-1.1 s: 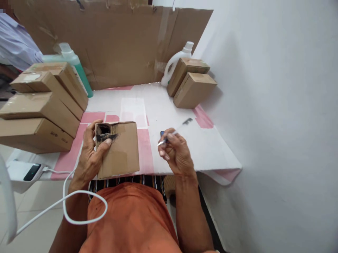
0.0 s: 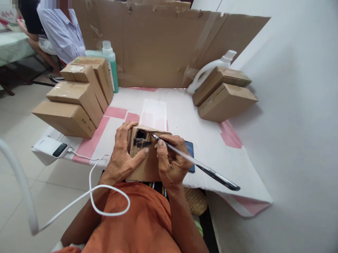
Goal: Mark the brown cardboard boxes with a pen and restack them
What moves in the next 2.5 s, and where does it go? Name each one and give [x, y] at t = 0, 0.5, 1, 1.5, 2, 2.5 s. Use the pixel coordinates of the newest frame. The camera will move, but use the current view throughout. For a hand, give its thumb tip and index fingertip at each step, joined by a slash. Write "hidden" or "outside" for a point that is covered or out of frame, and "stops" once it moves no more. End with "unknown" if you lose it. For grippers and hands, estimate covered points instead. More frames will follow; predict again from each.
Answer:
brown cardboard box with torn, blackened corner: [148, 156] [146, 154] [141, 152] [143, 154] [146, 155] [163, 145]
black and clear pen: [194, 162] [201, 144] [160, 143] [163, 140] stops
black smartphone: [190, 155] [190, 155] [190, 155] [195, 155] [206, 171] [142, 187]
left hand: [146, 148]/[138, 124] [143, 145]/[134, 123] [140, 142]/[129, 120] [142, 143]/[131, 120] [142, 146]/[133, 123] [139, 147]/[132, 123]
right hand: [161, 141]/[157, 139] [178, 136]/[174, 140] [157, 153]/[157, 151] [179, 157]/[192, 157] [188, 168]/[183, 160] [169, 158]/[129, 166]

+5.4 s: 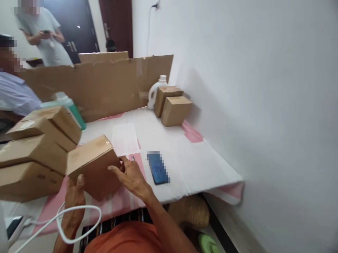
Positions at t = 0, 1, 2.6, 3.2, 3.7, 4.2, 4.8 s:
brown cardboard box with torn, blackened corner: [95, 167] [184, 118] [179, 118] stops
flat brown cardboard box with dark ring mark: [27, 183] [27, 183] [116, 154] [102, 163] [109, 157] [116, 206] [120, 222]
right hand: [108, 163]/[114, 165] [180, 131]/[185, 135] [127, 157]/[127, 153] [121, 161]/[115, 163] [120, 162]/[122, 154] [115, 174]/[117, 169] [106, 189]/[112, 184]

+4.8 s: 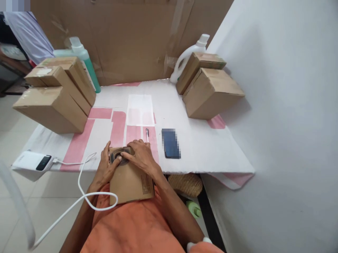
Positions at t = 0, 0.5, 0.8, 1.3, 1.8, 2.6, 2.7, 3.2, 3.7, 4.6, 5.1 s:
flat brown cardboard box with dark ring mark: [132, 179] [133, 174] [141, 174] [140, 177] [139, 176] [138, 172] [135, 171] [134, 169] [141, 155] [148, 152] [152, 150]
black and clear pen: [148, 136] [148, 136] [168, 148] [155, 160] [146, 163] [180, 139] [170, 128] [156, 141] stops
black smartphone: [171, 143] [171, 143] [171, 143] [171, 143] [171, 143] [171, 143] [171, 143] [170, 141] [174, 147] [129, 159] [133, 158]
left hand: [120, 156]/[110, 143] [126, 165]/[113, 143] [135, 166]/[123, 142] [136, 166]/[125, 143] [135, 166]/[126, 143] [132, 162]/[121, 142] [130, 161]/[117, 142] [125, 161]/[119, 150] [131, 149]/[127, 139] unknown
right hand: [122, 151]/[127, 148] [151, 145]/[152, 149] [157, 143]/[158, 143] [145, 154]/[141, 152] [134, 158]/[129, 157] [164, 138]/[162, 144] [162, 139]/[163, 143] [163, 145]/[170, 143] [169, 149]/[170, 148] [140, 152]/[124, 162] [141, 152]/[127, 160]

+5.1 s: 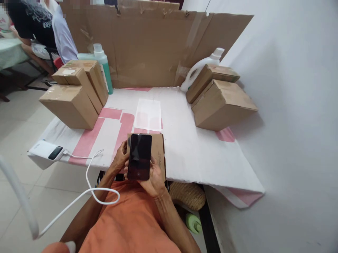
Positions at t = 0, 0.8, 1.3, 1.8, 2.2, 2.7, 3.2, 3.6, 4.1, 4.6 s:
flat brown cardboard box with dark ring mark: [157, 153] [158, 152] [157, 152] [132, 158] [147, 156] [133, 155] [143, 156] [137, 152] [135, 154] [133, 145]
black smartphone: [140, 157] [144, 158] [143, 157] [150, 157] [191, 157] [182, 154] [175, 152] [179, 149] stops
left hand: [136, 150]/[133, 143] [135, 149]/[132, 142] [135, 149]/[132, 143] [135, 149]/[131, 144] [136, 149]/[132, 142] [135, 149]/[132, 142] [135, 148]/[131, 140] [129, 141]/[126, 136] [115, 156]/[116, 148] [112, 148]/[114, 138]
right hand: [147, 153]/[133, 159] [152, 150]/[140, 150] [154, 150]/[138, 149] [162, 151]/[144, 147] [206, 154]/[173, 151] unknown

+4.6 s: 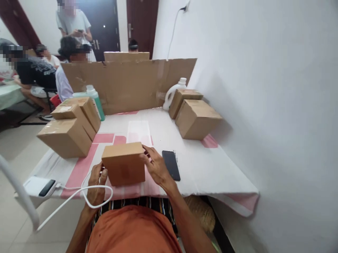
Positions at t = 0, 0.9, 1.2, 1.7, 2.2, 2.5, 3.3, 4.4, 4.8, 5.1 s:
flat brown cardboard box with dark ring mark: [124, 164] [216, 136] [208, 135] stops
taped brown cardboard box with scribbled corner: [66, 138] [66, 138] [66, 138] [66, 138] [110, 143] [123, 146] [120, 145] [125, 201] [130, 201] [133, 204]
left hand: [107, 171]/[109, 162] [211, 148]/[196, 133] [173, 136]/[160, 127] [41, 145]/[37, 149] [110, 159]/[102, 151] [114, 157]/[115, 146] [97, 158]/[102, 146] [119, 170]/[109, 158] [135, 167]/[127, 169] [130, 167]/[122, 169]
right hand: [140, 157]/[140, 147] [222, 141]/[224, 137] unknown

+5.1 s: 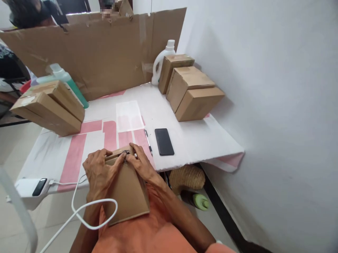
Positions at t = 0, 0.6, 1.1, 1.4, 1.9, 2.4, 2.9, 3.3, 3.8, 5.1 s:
taped brown cardboard box with scribbled corner: [126, 188] [126, 187] [125, 186] [126, 188] [127, 189] [127, 186] [126, 186] [127, 187] [119, 205] [126, 187]
black and clear pen: [148, 142] [148, 142] [156, 139] [132, 154] [124, 156] [140, 138] [133, 146] stops
black smartphone: [164, 141] [164, 141] [164, 141] [164, 141] [164, 141] [164, 141] [160, 142] [159, 147] [113, 182] [156, 145]
left hand: [120, 153]/[112, 157] [124, 155]/[117, 158] [135, 165]/[118, 156] [134, 163]/[119, 157] [134, 161]/[119, 158] [132, 160]/[116, 156] [132, 161]/[117, 157] [133, 162]/[119, 157] [118, 160]/[119, 157] [132, 159]/[117, 154]
right hand: [125, 155]/[127, 143] [139, 146]/[140, 142] [145, 141]/[146, 143] [129, 154]/[130, 155] [129, 156]/[130, 159] [146, 148]/[146, 149] [158, 148]/[168, 142] [157, 148]/[160, 147] [141, 168]/[122, 181] [161, 135]/[164, 145]

